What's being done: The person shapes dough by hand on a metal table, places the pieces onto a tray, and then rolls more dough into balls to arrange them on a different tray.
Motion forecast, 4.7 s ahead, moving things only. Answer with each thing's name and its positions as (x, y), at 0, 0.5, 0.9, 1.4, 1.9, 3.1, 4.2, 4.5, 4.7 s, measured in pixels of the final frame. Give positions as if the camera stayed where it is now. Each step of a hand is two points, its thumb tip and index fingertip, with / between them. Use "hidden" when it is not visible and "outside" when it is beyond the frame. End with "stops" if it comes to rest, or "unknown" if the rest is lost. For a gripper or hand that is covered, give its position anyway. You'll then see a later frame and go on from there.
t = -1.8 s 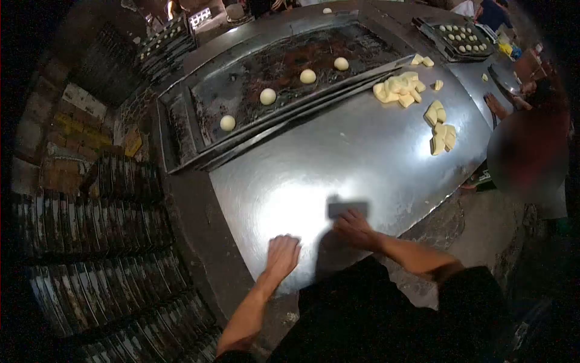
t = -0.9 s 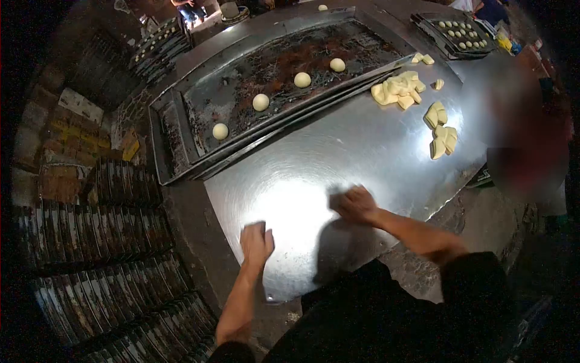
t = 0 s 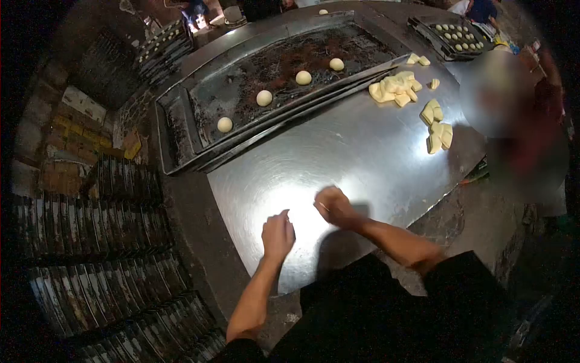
pale dough ball: (324, 205) (346, 208) (395, 30) (385, 52) stops
pale dough ball: hidden (275, 229) (368, 39) (358, 58) stops
left hand: (283, 222)/(283, 215) (281, 226)/(273, 209) (373, 39)/(366, 23) (310, 82)/(304, 72) (326, 120)/(320, 108) (295, 227)/(288, 214) (287, 261)/(285, 259) (290, 238)/(288, 231) (265, 233)/(262, 231)
right hand: (319, 202)/(321, 201) (345, 211)/(342, 200) (394, 28)/(397, 25) (337, 70)/(330, 64) (438, 118)/(440, 115) (328, 228)/(324, 211) (337, 211)/(340, 206) (313, 195)/(314, 194) (346, 203)/(348, 198)

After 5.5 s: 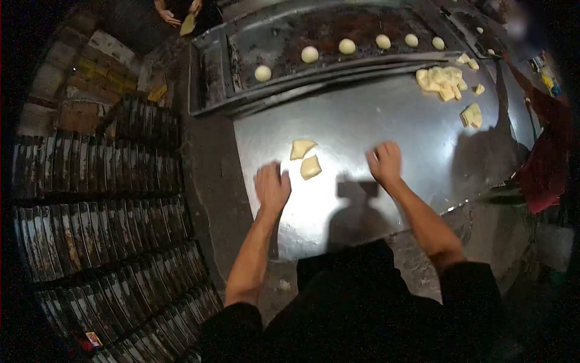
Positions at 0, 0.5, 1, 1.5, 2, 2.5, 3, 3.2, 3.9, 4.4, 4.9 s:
pale dough piece: hidden hidden hidden (290, 195) (253, 71) (262, 56) stops
pale dough piece: hidden hidden (386, 183) (347, 119) (299, 35) stops
pale dough piece: (310, 168) (310, 168) (310, 168) (310, 168) (310, 168) (310, 168) (355, 198) hidden hidden hidden hidden
left hand: (283, 171)/(280, 168) (295, 194)/(296, 189) (268, 186)/(265, 182) (294, 202)/(290, 185) (263, 66)/(250, 55) (302, 139)/(294, 133) (302, 214)/(300, 207) (289, 197)/(286, 194) (293, 210)/(292, 202) (293, 177)/(289, 171) (320, 173)/(320, 166)
right hand: (369, 153)/(374, 151) (348, 175)/(346, 175) (377, 181)/(381, 179) (339, 120)/(341, 108) (291, 47)/(287, 38) (339, 165)/(340, 160) (349, 206)/(350, 194) (362, 197)/(368, 196) (375, 198)/(376, 193) (363, 165)/(366, 162) (351, 160)/(353, 160)

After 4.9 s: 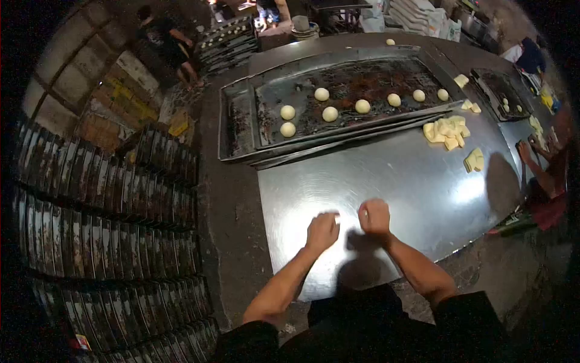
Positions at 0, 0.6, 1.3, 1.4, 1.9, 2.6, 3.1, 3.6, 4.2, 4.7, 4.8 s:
pale dough piece: (287, 112) (287, 112) (287, 112) (287, 112) (287, 112) (278, 101) stops
pale dough piece: hidden hidden (317, 232) (319, 233) (355, 89) (347, 86) stops
pale dough piece: hidden hidden (383, 222) (386, 179) (379, 82) stops
pale dough piece: hidden hidden hidden hidden hidden (481, 152) (426, 171) (351, 183) stops
left hand: (336, 223)/(336, 217) (299, 213)/(297, 209) (320, 238)/(312, 215) (321, 237)/(319, 217) (360, 90)/(352, 82) (284, 101)/(278, 99) (417, 187)/(411, 172) (342, 234)/(340, 225) (336, 232)/(334, 227) (320, 240)/(321, 234) (308, 236)/(309, 231)
right hand: (364, 211)/(366, 212) (395, 210)/(399, 212) (380, 229)/(378, 210) (384, 182)/(385, 164) (386, 89)/(385, 77) (479, 173)/(482, 175) (430, 172)/(433, 167) (368, 255)/(366, 232) (375, 218)/(379, 217) (384, 216)/(388, 214) (395, 219)/(399, 218)

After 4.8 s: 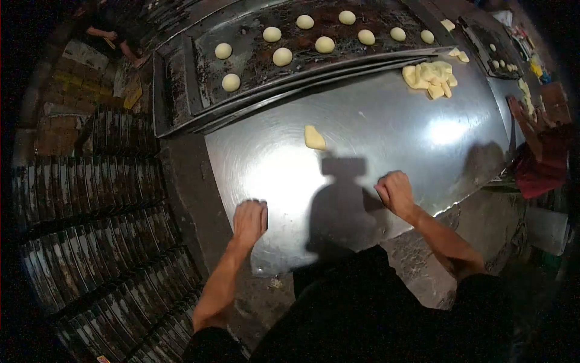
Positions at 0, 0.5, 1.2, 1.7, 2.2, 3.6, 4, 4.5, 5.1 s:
pale dough piece: hidden hidden hidden hidden (400, 188) (409, 19) stops
left hand: (270, 206)/(270, 200) (271, 172)/(268, 165) (259, 181)/(255, 174) (282, 178)/(282, 170) (263, 183)/(264, 178) (412, 23)/(401, 10) (316, 141)/(308, 125) (298, 221)/(297, 211) (273, 203)/(270, 198)
right hand: (370, 178)/(374, 177) (361, 147)/(365, 147) (386, 163)/(389, 162) (379, 166)/(381, 163) (393, 180)/(397, 179) (442, 103)/(443, 95) (421, 90)/(425, 84) (350, 204)/(352, 193) (356, 170)/(363, 174)

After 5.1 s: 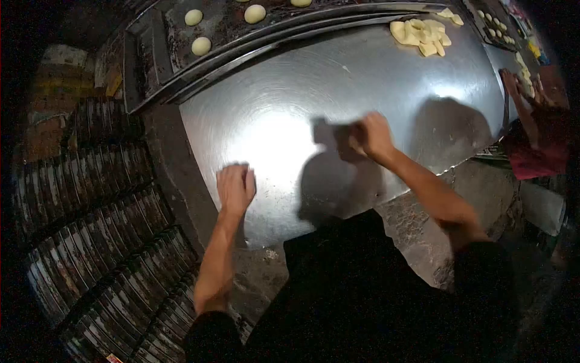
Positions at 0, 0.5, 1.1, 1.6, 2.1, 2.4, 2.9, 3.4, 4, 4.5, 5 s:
pale dough piece: hidden hidden hidden hidden hidden hidden hidden (243, 155) (165, 13) outside outside
pale dough piece: hidden hidden hidden hidden hidden hidden (371, 133) (310, 55) outside stops
pale dough piece: hidden hidden hidden hidden hidden hidden hidden hidden hidden (434, 40) (406, 102)
left hand: (253, 169)/(249, 163) (260, 135)/(256, 127) (243, 166)/(240, 158) (239, 143)/(232, 131) (248, 155)/(247, 144) (248, 145)/(245, 136) (224, 151)/(223, 144) (255, 165)/(245, 145) (169, 13)/(160, 7) outside (260, 174)/(259, 167)
right hand: (342, 128)/(351, 132) (305, 120)/(310, 119) (347, 136)/(353, 136) (348, 105)/(351, 103) (345, 131)/(350, 129) (337, 122)/(340, 119) (354, 125)/(359, 124) (301, 61)/(300, 43) (206, 6)/(203, 3) (434, 40)/(437, 29) (417, 94)/(414, 96)

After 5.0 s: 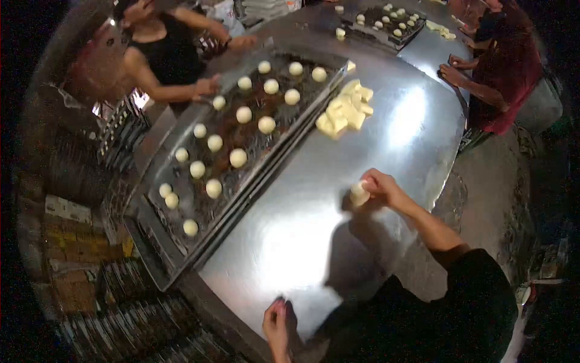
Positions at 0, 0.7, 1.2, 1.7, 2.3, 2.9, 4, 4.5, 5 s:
pale dough piece: (360, 192) (325, 292) hidden hidden hidden hidden hidden hidden (324, 271)
pale dough piece: hidden (303, 311) hidden hidden hidden hidden hidden hidden (275, 304)
left hand: (280, 306)/(279, 300) (290, 312)/(293, 308) (307, 321)/(305, 320) (278, 306)/(274, 303) (283, 300)/(279, 294) (260, 291)/(253, 286) (247, 283)/(247, 279) (273, 294)/(273, 289) (285, 310)/(263, 299)
right hand: (364, 182)/(364, 180) (337, 285)/(333, 278) (357, 274)/(347, 274) (328, 257)/(329, 255) (307, 271)/(310, 270) (323, 247)/(329, 244) (324, 242)/(326, 234) (322, 266)/(322, 264) (323, 269)/(316, 267)

